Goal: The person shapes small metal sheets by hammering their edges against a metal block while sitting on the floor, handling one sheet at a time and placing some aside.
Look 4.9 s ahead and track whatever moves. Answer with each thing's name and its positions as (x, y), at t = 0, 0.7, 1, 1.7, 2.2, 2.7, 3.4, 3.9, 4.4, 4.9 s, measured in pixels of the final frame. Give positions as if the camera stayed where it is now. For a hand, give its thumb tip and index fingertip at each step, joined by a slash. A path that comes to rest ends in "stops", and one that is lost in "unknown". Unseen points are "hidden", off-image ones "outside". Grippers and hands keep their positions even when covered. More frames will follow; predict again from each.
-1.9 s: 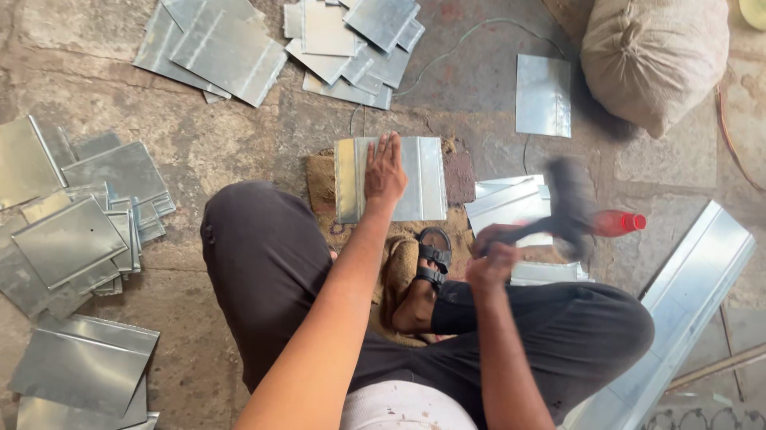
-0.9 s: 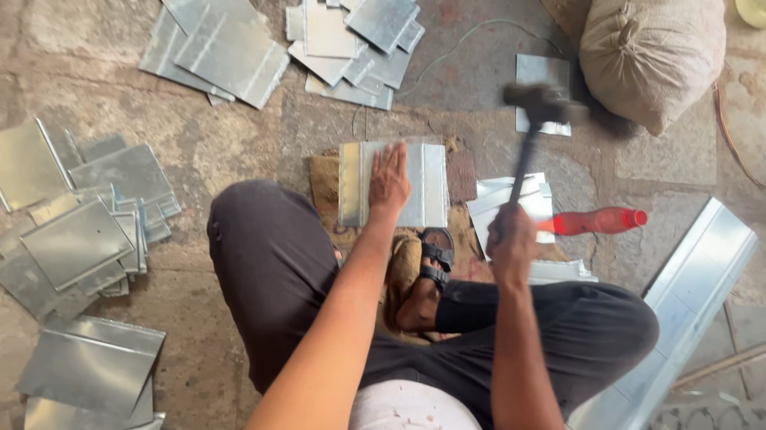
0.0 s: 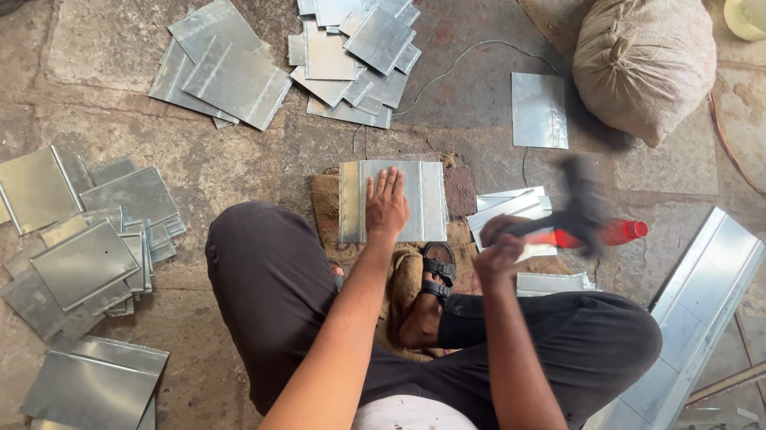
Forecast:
hammer: (553, 221) (442, 193) (476, 175) (451, 193) (472, 216) (464, 217) (460, 218) (459, 212) (579, 226) (455, 224)
metal sheet with folded edges: (393, 201) (392, 201) (394, 201) (393, 201) (396, 187) (355, 179) (381, 198) (383, 189) (385, 184) (386, 184)
left hand: (402, 193)/(399, 169) (403, 192)/(402, 168) (404, 193)/(403, 170) (403, 197)/(402, 173) (405, 173)/(392, 140) (325, 175)/(312, 177) (409, 221)/(402, 222) (407, 222)/(398, 170) (396, 174)/(388, 150) (395, 176)/(392, 152)
right hand: (504, 228)/(490, 226) (458, 214)/(450, 226) (468, 219)/(458, 229) (462, 228)/(455, 244) (469, 240)/(459, 258) (460, 236)/(449, 255) (455, 240)/(453, 244) (456, 234)/(444, 246) (535, 268)/(513, 266) (456, 261)/(451, 271)

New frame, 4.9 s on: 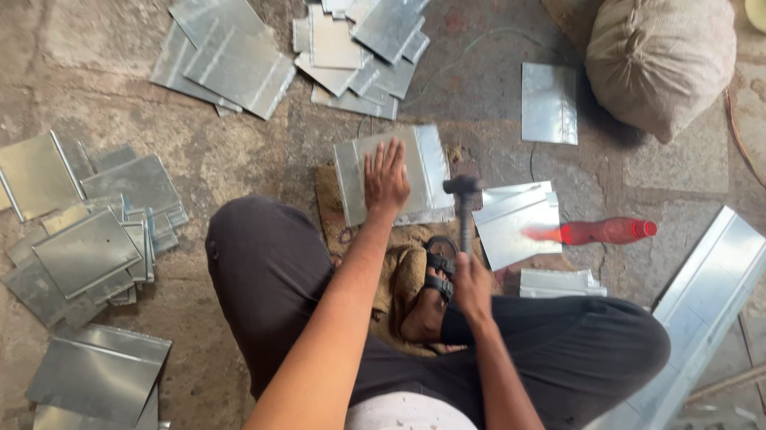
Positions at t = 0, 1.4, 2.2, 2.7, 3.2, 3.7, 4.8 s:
hammer: (463, 217) (513, 181) (639, 214) (546, 171) (484, 189) (463, 208) (613, 191)
metal sheet with folded edges: (393, 174) (392, 174) (395, 180) (396, 180) (396, 178) (397, 189) (398, 187)
left hand: (402, 167)/(399, 142) (400, 169)/(403, 142) (404, 177)/(410, 152) (406, 177)/(412, 153) (406, 178)/(414, 152) (406, 191)/(411, 162) (412, 190)/(412, 164)
right hand: (463, 255)/(458, 265) (509, 235)/(492, 251) (554, 254)/(530, 242) (523, 234)/(505, 244) (489, 233)/(480, 244) (470, 239)/(467, 242) (544, 235)/(516, 227)

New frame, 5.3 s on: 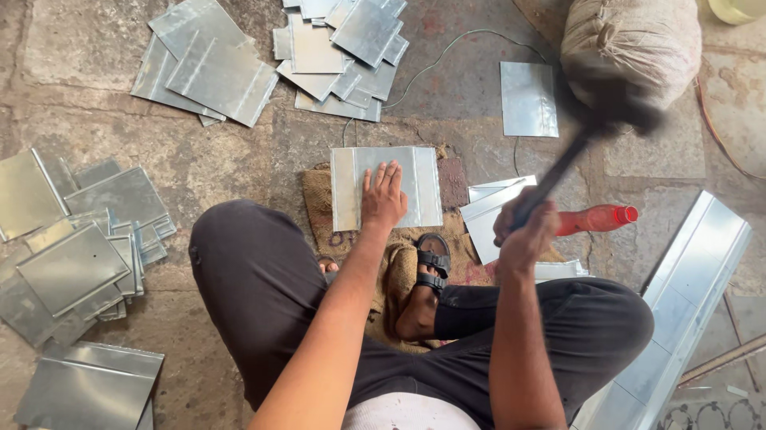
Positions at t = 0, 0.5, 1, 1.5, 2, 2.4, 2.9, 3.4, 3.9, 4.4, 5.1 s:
hammer: (577, 146) (469, 144) (438, 176) (440, 177) (451, 183) (456, 199) (436, 218) (451, 217) (453, 203) (459, 200) (457, 214)
metal sheet with folded edges: (385, 188) (388, 185) (387, 190) (390, 187) (388, 188) (388, 183) (385, 180) (385, 178) (384, 171) (329, 152) (201, 94)
left hand: (400, 190)/(398, 164) (401, 190)/(399, 165) (401, 195)/(399, 169) (401, 195)/(401, 169) (400, 194)/(400, 167) (396, 186)/(397, 158) (396, 187)/(395, 156) (397, 182)/(395, 154) (357, 183)/(315, 170) (295, 185)/(295, 181) (337, 168)/(329, 158)
right hand: (544, 208)/(512, 208) (486, 195)/(465, 208) (456, 200)/(449, 218) (456, 200)/(447, 212) (459, 215)/(455, 225) (456, 230)/(451, 241) (449, 246)/(445, 261) (464, 247)/(453, 265) (431, 228)/(445, 230) (451, 211)/(466, 207) (621, 279)/(647, 273)

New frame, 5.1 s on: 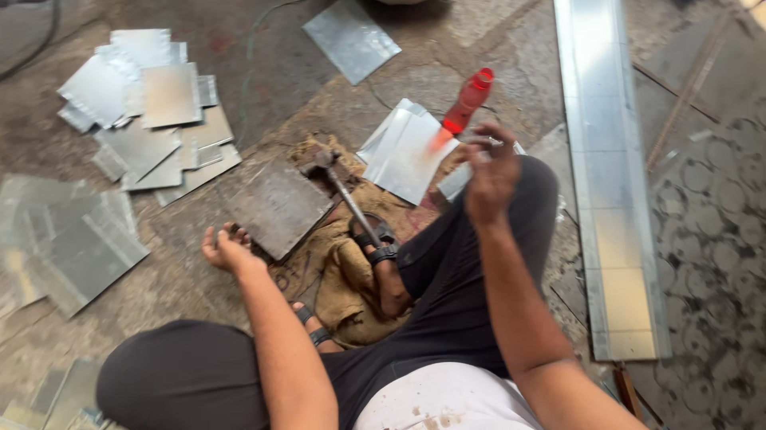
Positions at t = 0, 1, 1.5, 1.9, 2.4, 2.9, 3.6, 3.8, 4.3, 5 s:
metal sheet with small hole: (455, 182) (455, 182) (494, 196) (502, 196) (441, 44) (251, 170) (261, 207) (263, 206) (262, 213) (250, 224)
left hand: (221, 230)/(208, 227) (223, 264)/(211, 261) (229, 262)/(218, 261) (227, 255)/(212, 260) (216, 262)/(209, 265) (180, 259)/(171, 252) (218, 244)/(193, 248) (233, 241)/(210, 244) (225, 257)/(208, 251) (139, 251)/(153, 234)
right hand: (471, 149)/(485, 129) (501, 233)/(503, 238) (485, 223)/(473, 227) (482, 206)/(475, 203) (485, 79)/(499, 42) (298, 146)/(294, 151) (289, 370)/(287, 357) outside (334, 231)/(319, 187) (298, 164)/(301, 162)

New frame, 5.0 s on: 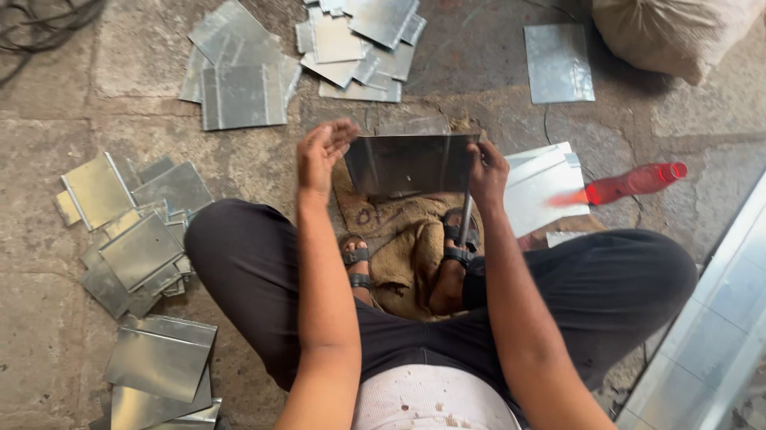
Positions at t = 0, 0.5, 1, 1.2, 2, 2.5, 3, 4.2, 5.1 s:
hammer: (466, 209) (466, 209) (476, 178) (478, 162) (482, 148) (472, 151) (457, 156) (465, 165) (507, 136)
metal sheet with small hole: (410, 164) (403, 165) (402, 163) (402, 162) (378, 143) (379, 143) (378, 144) (375, 147) (379, 152)
left hand: (330, 126)/(343, 122) (430, 188)/(427, 163) (394, 156)/(363, 130) (365, 152)/(347, 154) (352, 146)/(320, 133) (353, 146)/(323, 134) (353, 147)/(321, 136) (350, 151)/(317, 138) (352, 156)/(318, 143)
right hand: (471, 144)/(472, 145) (490, 135)/(501, 137) (473, 174)/(465, 185) (471, 170)/(469, 179) (486, 186)/(471, 199) (480, 183)/(472, 198) (469, 183)/(463, 198) (467, 186)/(457, 199) (493, 180)/(479, 195)

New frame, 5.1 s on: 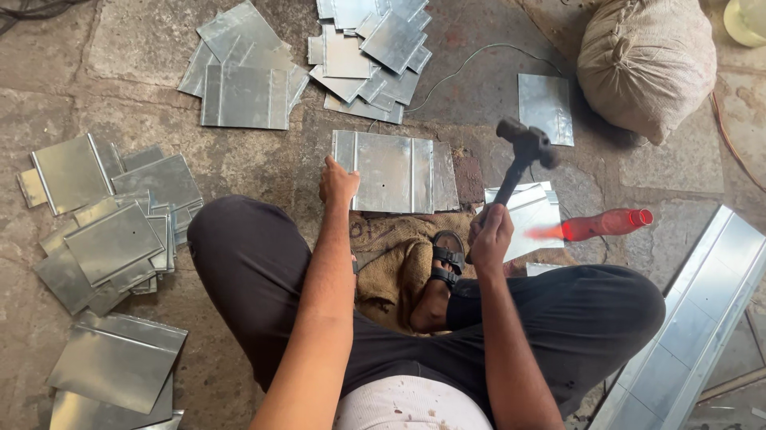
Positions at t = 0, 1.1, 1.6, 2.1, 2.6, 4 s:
hammer: (515, 173) (498, 157) (481, 152) (462, 163) (445, 208) (579, 244)
metal sheet with small hole: (383, 172) (384, 175) (385, 179) (385, 180) (400, 155) (402, 159)
left hand: (357, 173)/(325, 156) (357, 176)/(327, 159) (359, 179)/(329, 164) (358, 181)/(324, 161) (375, 160)/(347, 139) (379, 165)/(348, 154)
right hand: (494, 211)/(478, 223) (485, 196)/(470, 208) (476, 189)/(470, 187) (458, 196)/(467, 173) (443, 236)/(453, 213) (565, 270)/(540, 240)

